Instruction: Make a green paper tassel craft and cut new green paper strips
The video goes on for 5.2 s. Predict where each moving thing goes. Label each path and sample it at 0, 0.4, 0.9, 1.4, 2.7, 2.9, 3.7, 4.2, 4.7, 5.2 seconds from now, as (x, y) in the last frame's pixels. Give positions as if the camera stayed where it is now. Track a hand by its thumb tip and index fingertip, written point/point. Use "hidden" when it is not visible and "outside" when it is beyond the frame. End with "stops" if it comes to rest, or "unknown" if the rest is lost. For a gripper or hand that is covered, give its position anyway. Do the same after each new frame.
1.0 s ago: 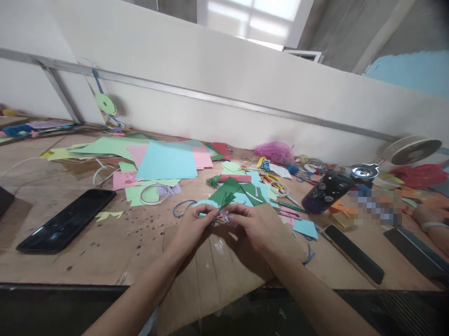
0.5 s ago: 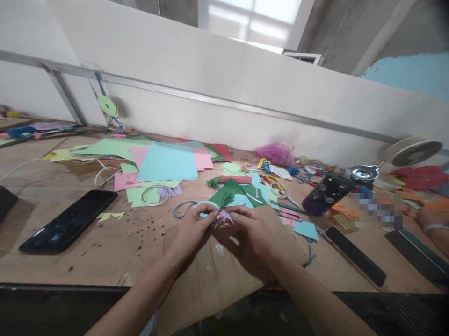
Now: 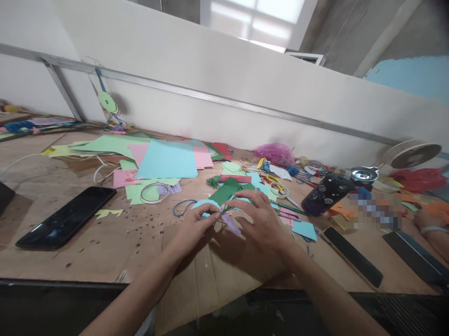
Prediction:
small purple paper strip: (230, 223) (232, 230) (230, 223) (232, 229) (233, 225) (234, 222) (232, 220) (223, 207) stops
left hand: (221, 213)/(221, 219) (224, 218)/(223, 223) (224, 218)/(225, 224) (224, 220)/(225, 226) (223, 222)/(228, 225) (225, 222)/(231, 222) (225, 220)/(227, 223) (222, 215)/(220, 220) (225, 218)/(223, 222) (226, 219)/(224, 222)
right hand: (240, 215)/(228, 205) (229, 221)/(223, 214) (228, 222)/(224, 217) (230, 219)/(224, 214) (233, 219)/(234, 224) (233, 218)/(234, 222) (231, 218)/(234, 222) (231, 215)/(230, 215) (229, 217)/(226, 218) (229, 218)/(226, 218)

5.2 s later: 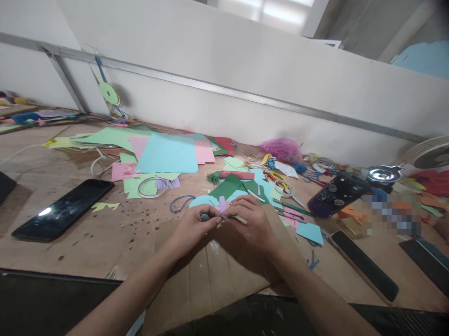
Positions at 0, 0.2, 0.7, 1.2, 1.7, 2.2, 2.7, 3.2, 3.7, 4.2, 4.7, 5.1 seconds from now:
small purple paper strip: (222, 205) (222, 207) (224, 211) (224, 213) (224, 215) (225, 219) (225, 214) (225, 211) (225, 208) (223, 205) hidden hidden
left hand: (223, 218)/(221, 221) (221, 217)/(219, 222) (221, 217)/(221, 218) (223, 216)/(224, 221) (226, 211)/(221, 222) (223, 208)/(221, 218) (226, 213)/(222, 222) (225, 217)/(227, 220) (226, 215)/(225, 222) (226, 216)/(223, 224) stops
right hand: (226, 217)/(223, 217) (226, 217)/(223, 218) (226, 216)/(225, 217) (227, 213)/(228, 217) (229, 213)/(225, 212) (232, 212)/(224, 203) (229, 211)/(227, 214) (229, 212)/(231, 216) (230, 210)/(230, 203) (227, 214)/(224, 214) (227, 213)/(227, 217) (228, 211)/(228, 217)

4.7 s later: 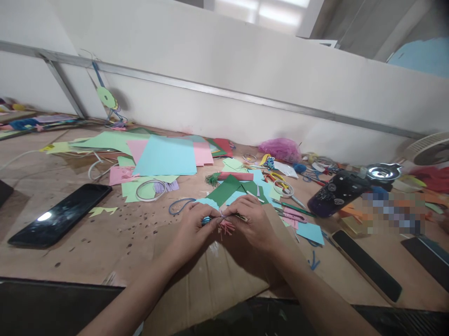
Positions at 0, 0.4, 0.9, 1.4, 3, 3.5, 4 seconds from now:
blue paper disc ornament with tassels: (208, 203) (207, 204) (207, 204) (206, 204) (200, 209) (200, 206) (203, 204)
small purple paper strip: hidden hidden hidden (222, 222) (228, 218) (221, 214) (222, 211)
left hand: (222, 218)/(221, 225) (221, 218)/(221, 222) (223, 218)/(220, 227) (222, 213)/(218, 224) (226, 228)/(226, 227) (222, 217)/(221, 227) (223, 218)/(221, 227)

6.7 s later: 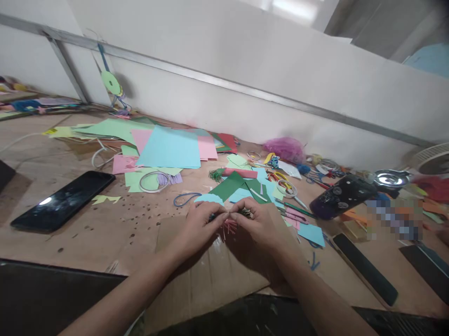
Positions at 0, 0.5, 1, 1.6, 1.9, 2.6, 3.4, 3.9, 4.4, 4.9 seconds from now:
blue paper disc ornament with tassels: (210, 200) (212, 200) (212, 200) (214, 200) (214, 208) (218, 206) (211, 207) (216, 213) (235, 189) (268, 178)
left hand: (228, 214)/(228, 222) (229, 213)/(226, 224) (228, 212)/(224, 224) (227, 209)/(225, 218) (217, 212)/(216, 206) (212, 214)/(213, 214) (211, 206)/(193, 212) (211, 208)/(204, 208) (228, 180)/(216, 173) (261, 159)/(239, 152)
right hand: (233, 214)/(232, 216) (233, 213)/(230, 205) (230, 213)/(228, 217) (239, 211)/(236, 211) (261, 209)/(249, 207) (276, 209)/(270, 208) (261, 215)/(256, 215) (257, 217)/(252, 217) (264, 196)/(252, 196) (271, 181)/(258, 167)

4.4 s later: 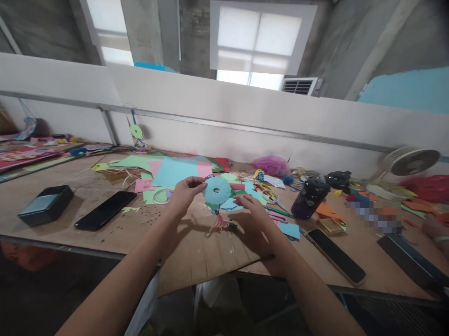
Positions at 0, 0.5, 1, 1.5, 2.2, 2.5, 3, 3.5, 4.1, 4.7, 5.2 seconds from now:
blue paper disc ornament with tassels: (217, 191) (227, 178) (227, 160) (230, 156) (224, 158) (216, 173) (222, 190) (224, 194) (219, 195) (226, 211) (227, 212)
left hand: (210, 184)/(205, 182) (218, 167)/(213, 166) (222, 196)/(219, 196) (217, 204)/(216, 204) (203, 167)/(211, 167) (216, 181)/(219, 174) (221, 195)/(226, 187) (222, 200)/(227, 192) (219, 195)/(219, 188) (221, 197)/(224, 199) (221, 197)/(225, 201)
right hand: (240, 196)/(234, 199) (224, 177)/(223, 173) (223, 161)/(226, 159) (223, 155)/(230, 155) (219, 161)/(221, 156) (217, 170)/(218, 168) (227, 170)/(229, 169) (232, 166)/(235, 160) (234, 181)/(228, 187) (240, 200)/(236, 211) (241, 200)/(239, 213)

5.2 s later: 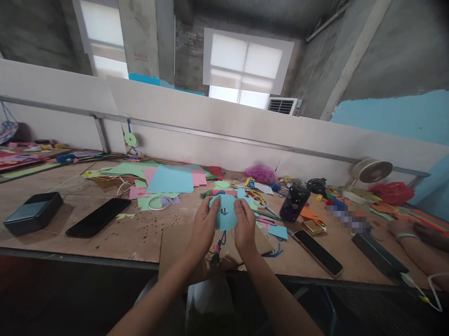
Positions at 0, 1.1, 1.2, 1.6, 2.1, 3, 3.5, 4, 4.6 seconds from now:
blue paper disc ornament with tassels: (224, 212) (224, 220) (224, 220) (221, 217) (225, 210) (243, 227) (235, 224) (224, 221) (224, 221)
left hand: (220, 198)/(222, 203) (220, 202)/(221, 213) (220, 202)/(221, 213) (215, 199)/(216, 210) (211, 197)/(217, 200) (114, 216)/(107, 207) (114, 214)/(106, 207) (136, 238)/(142, 223) (151, 259)/(152, 245)
right hand: (236, 201)/(235, 212) (235, 206)/(231, 216) (235, 207)/(231, 216) (231, 208)/(228, 213) (234, 206)/(232, 218) (240, 224)/(241, 218) unknown

